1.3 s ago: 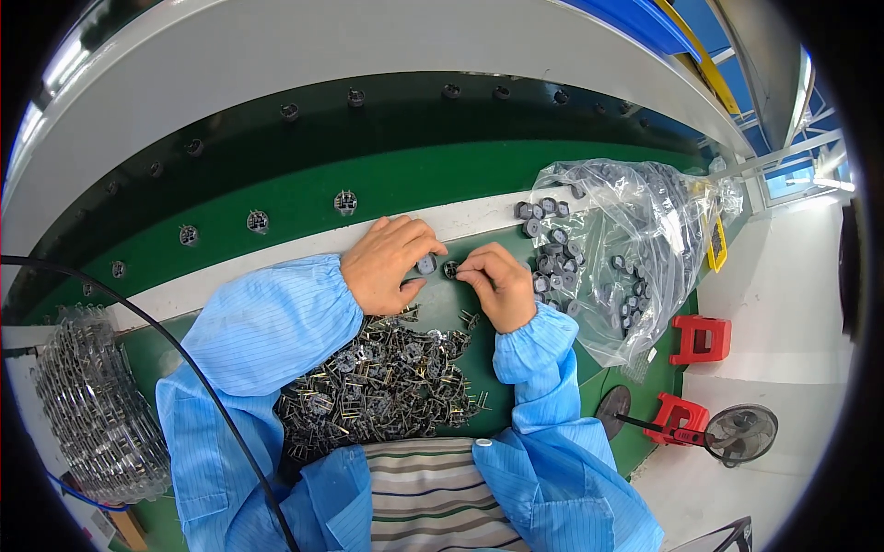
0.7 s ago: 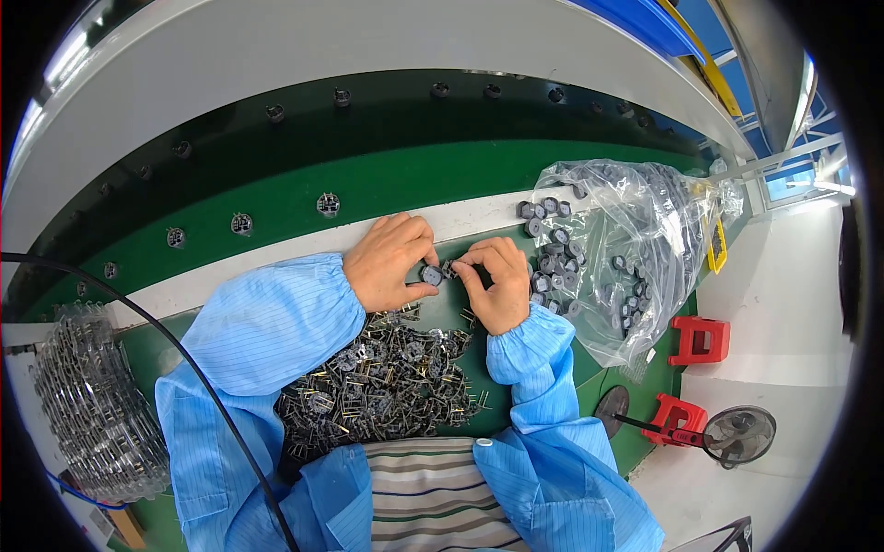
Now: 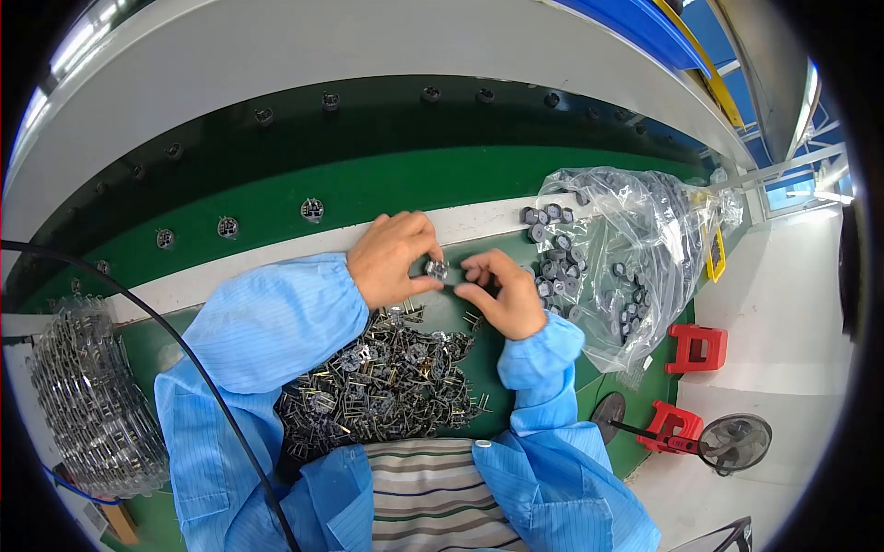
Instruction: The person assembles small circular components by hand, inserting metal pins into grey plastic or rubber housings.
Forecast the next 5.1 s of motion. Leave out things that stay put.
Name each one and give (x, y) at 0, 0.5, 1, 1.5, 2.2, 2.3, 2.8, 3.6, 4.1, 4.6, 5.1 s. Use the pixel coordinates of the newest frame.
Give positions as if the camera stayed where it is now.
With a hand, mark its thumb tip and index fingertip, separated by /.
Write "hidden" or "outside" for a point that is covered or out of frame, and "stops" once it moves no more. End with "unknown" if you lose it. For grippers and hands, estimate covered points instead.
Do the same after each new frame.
grey round housing: (437, 272) (370, 240) (303, 208) stops
black insert with metal pins: (437, 268) (370, 236) (303, 205) stops
grey round housing: hidden (397, 267) (428, 274) (433, 277) (431, 278) (431, 279) (428, 257) (363, 196) stops
black insert with metal pins: hidden (469, 272) (458, 267) (451, 265) (434, 276) (432, 276) (428, 254) (363, 193) stops
black insert with metal pins: hidden hidden hidden hidden hidden hidden hidden hidden (410, 309) (452, 269) (447, 287)
handful of grey round housings: (536, 222) (536, 222) (536, 222) (536, 222) (536, 222) (536, 222) (534, 215) (501, 262) (524, 243) stops
left hand: (434, 289)/(433, 261) (391, 221)/(399, 189) (423, 295)/(433, 264) (429, 293)/(431, 266) (430, 292)/(431, 265) (429, 292)/(430, 265) (428, 271)/(423, 247) (434, 283)/(437, 244) (431, 259)/(433, 251) (427, 282)/(437, 258) (428, 290)/(430, 265)
right hand: (460, 290)/(473, 264) (469, 283)/(477, 277) (461, 274)/(465, 257) (465, 268)/(473, 267) (443, 275)/(450, 272) (441, 276)/(449, 272) (514, 223)/(529, 195) (442, 280)/(432, 250) (423, 321)/(420, 310) (453, 287)/(458, 281) (453, 280)/(459, 275)

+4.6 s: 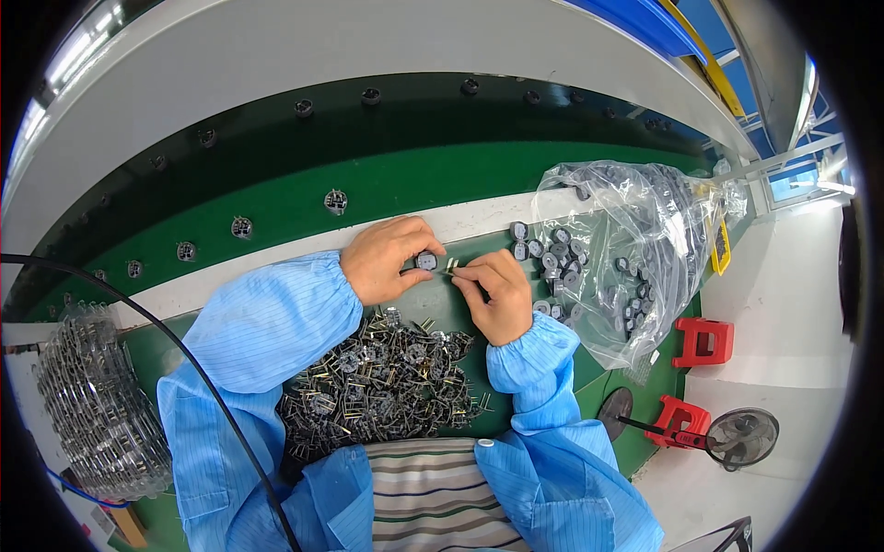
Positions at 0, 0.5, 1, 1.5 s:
grey round housing: (425, 261) (432, 273) (434, 280) (431, 262)
black insert with metal pins: (452, 268) (447, 286) (435, 277) (432, 259)
right hand: (453, 286)/(458, 279) (454, 279)/(459, 273) (446, 279)/(451, 273) (482, 261)/(496, 249)

